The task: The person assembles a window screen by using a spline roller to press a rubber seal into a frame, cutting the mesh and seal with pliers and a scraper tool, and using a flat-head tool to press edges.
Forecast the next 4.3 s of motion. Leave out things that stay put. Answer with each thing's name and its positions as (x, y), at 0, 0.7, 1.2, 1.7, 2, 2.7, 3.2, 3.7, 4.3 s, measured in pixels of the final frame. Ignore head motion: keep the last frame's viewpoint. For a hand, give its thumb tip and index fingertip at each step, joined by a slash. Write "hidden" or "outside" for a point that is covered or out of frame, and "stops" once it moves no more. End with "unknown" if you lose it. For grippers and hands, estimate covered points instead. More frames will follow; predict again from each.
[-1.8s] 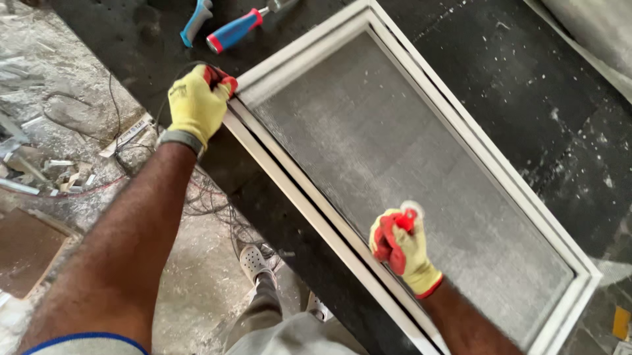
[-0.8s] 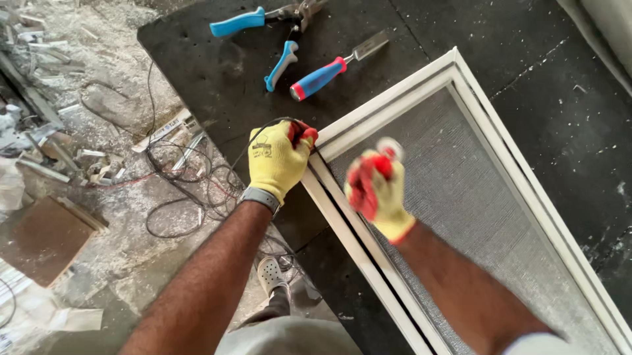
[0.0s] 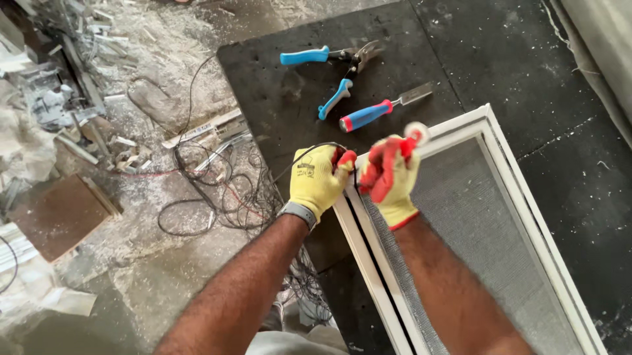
white window screen frame with mesh: (479, 266) (479, 266) (479, 266) (479, 266) (479, 266) (479, 266) (479, 266) (479, 266) (490, 292)
red spline roller: (403, 151) (395, 160) outside outside outside outside outside outside outside
black rubber spline cord: (354, 168) (354, 168) (342, 192) outside outside outside outside outside (361, 166)
left hand: (353, 158)/(345, 159) (344, 153)/(347, 149) (329, 185)/(323, 182) outside outside outside outside outside (355, 173)/(342, 151)
right hand: (394, 142)/(372, 156) (394, 159)/(371, 167) outside outside outside outside outside outside outside

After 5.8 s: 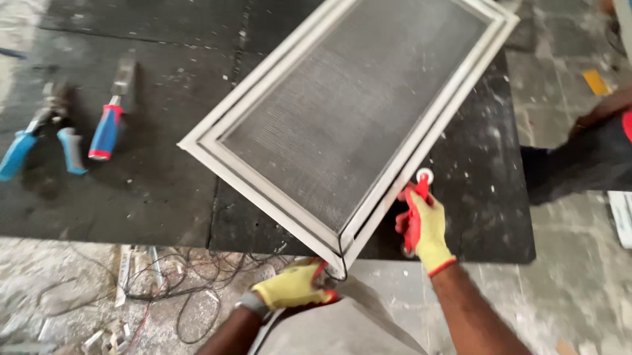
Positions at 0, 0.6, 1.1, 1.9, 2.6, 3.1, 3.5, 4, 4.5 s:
white window screen frame with mesh: (355, 104) (335, 116) (335, 116) (348, 111) (334, 115) stops
red spline roller: (417, 212) (419, 226) (420, 227) (359, 191) (357, 201) (354, 201) (338, 201) (326, 211) (325, 206)
black rubber spline cord: (342, 258) (307, 282) (332, 267) stops
left hand: (335, 303)/(337, 292) (184, 344)/(206, 352) (235, 148)/(219, 125) (233, 178)/(197, 154) (234, 177)/(199, 155) (234, 176)/(200, 153) (234, 177)/(199, 152) (234, 179)/(200, 155) (228, 180)/(191, 155)
right hand: (413, 193)/(407, 187) (422, 203)/(419, 202) (423, 207)/(418, 205) (355, 175)/(349, 165) (366, 166)/(351, 181) (355, 163)/(346, 182) (330, 169)/(324, 188) (313, 181)/(310, 197) (311, 179)/(306, 189)

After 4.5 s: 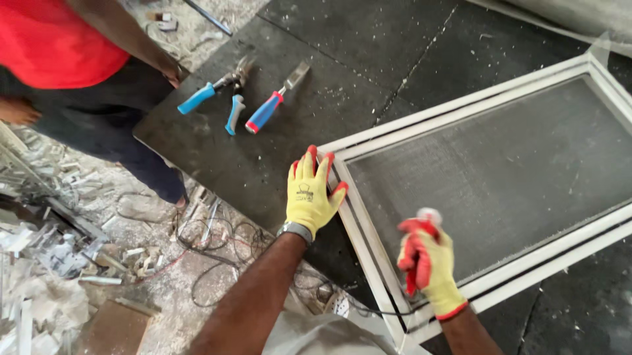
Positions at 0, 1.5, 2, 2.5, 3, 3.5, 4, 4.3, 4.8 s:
red spline roller: (419, 256) (420, 255) (417, 252) (414, 244) (406, 249) (425, 259) (425, 255) (433, 252) (419, 253)
left hand: (344, 188)/(328, 154) (344, 191)/(328, 157) (344, 191)/(328, 158) (343, 191)/(327, 157) (339, 188)/(323, 155) (337, 230)/(323, 173) (341, 219)/(322, 168) stops
right hand: (419, 226)/(407, 232) (417, 232)/(406, 227) (410, 228)/(401, 224) (412, 214)/(402, 218) (407, 220)/(396, 225) (425, 232)/(416, 227) (417, 231)/(411, 222) (436, 233)/(432, 228) (411, 225)/(399, 233)

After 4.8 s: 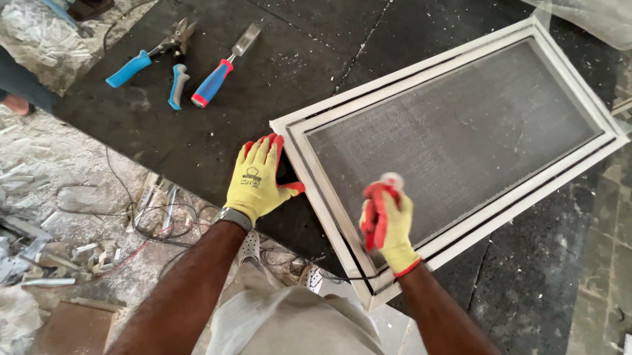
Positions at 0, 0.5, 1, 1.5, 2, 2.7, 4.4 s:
red spline roller: (379, 217) (376, 193) (352, 179) (336, 161) (334, 150) (325, 143) (430, 209)
left hand: (301, 187)/(279, 135) (301, 185)/(278, 135) (302, 186)/(278, 134) (299, 196)/(272, 144) (296, 195)/(274, 146) (297, 200)/(275, 147) (298, 201)/(277, 154)
right hand: (371, 191)/(359, 199) (374, 167)/(365, 169) (351, 148)/(343, 159) (338, 125)/(332, 132) (330, 119)/(324, 126) (325, 109)/(320, 113) (448, 198)/(418, 199)

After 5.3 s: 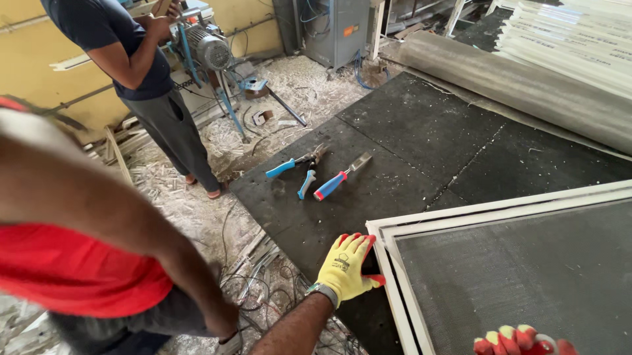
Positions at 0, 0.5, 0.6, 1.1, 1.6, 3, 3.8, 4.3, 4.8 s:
red spline roller: (518, 348) outside outside outside outside outside (466, 335) (443, 267) (417, 216)
right hand: (556, 334)/(533, 333) (549, 340)/(536, 352) (550, 342)/outside (567, 348)/outside (580, 340)/outside (489, 318)/(470, 337) (471, 300)/(461, 316) (460, 242)/(441, 250) (427, 191)/(414, 202)

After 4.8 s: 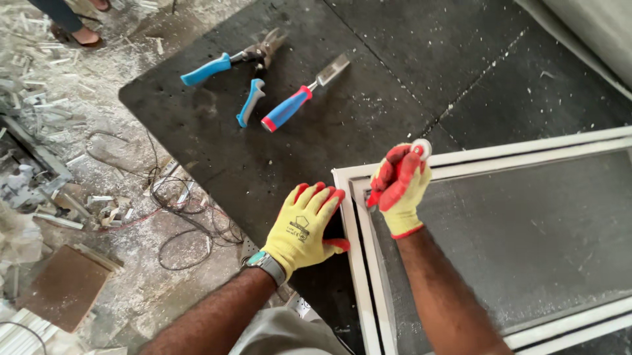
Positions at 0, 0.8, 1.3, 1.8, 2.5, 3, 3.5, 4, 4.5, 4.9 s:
red spline roller: (397, 177) (429, 278) (408, 281) (408, 272) (421, 294) (425, 305) (418, 317) outside outside outside
left hand: (344, 248)/(340, 191) (355, 255)/(355, 239) unknown
right hand: (419, 148)/(396, 156) (449, 245)/(425, 246) (404, 287)/(405, 274) (401, 281)/(397, 273) (413, 287)/(411, 290) (416, 296)/(415, 288) (417, 301)/(425, 300) outside (472, 326)/(440, 349) outside

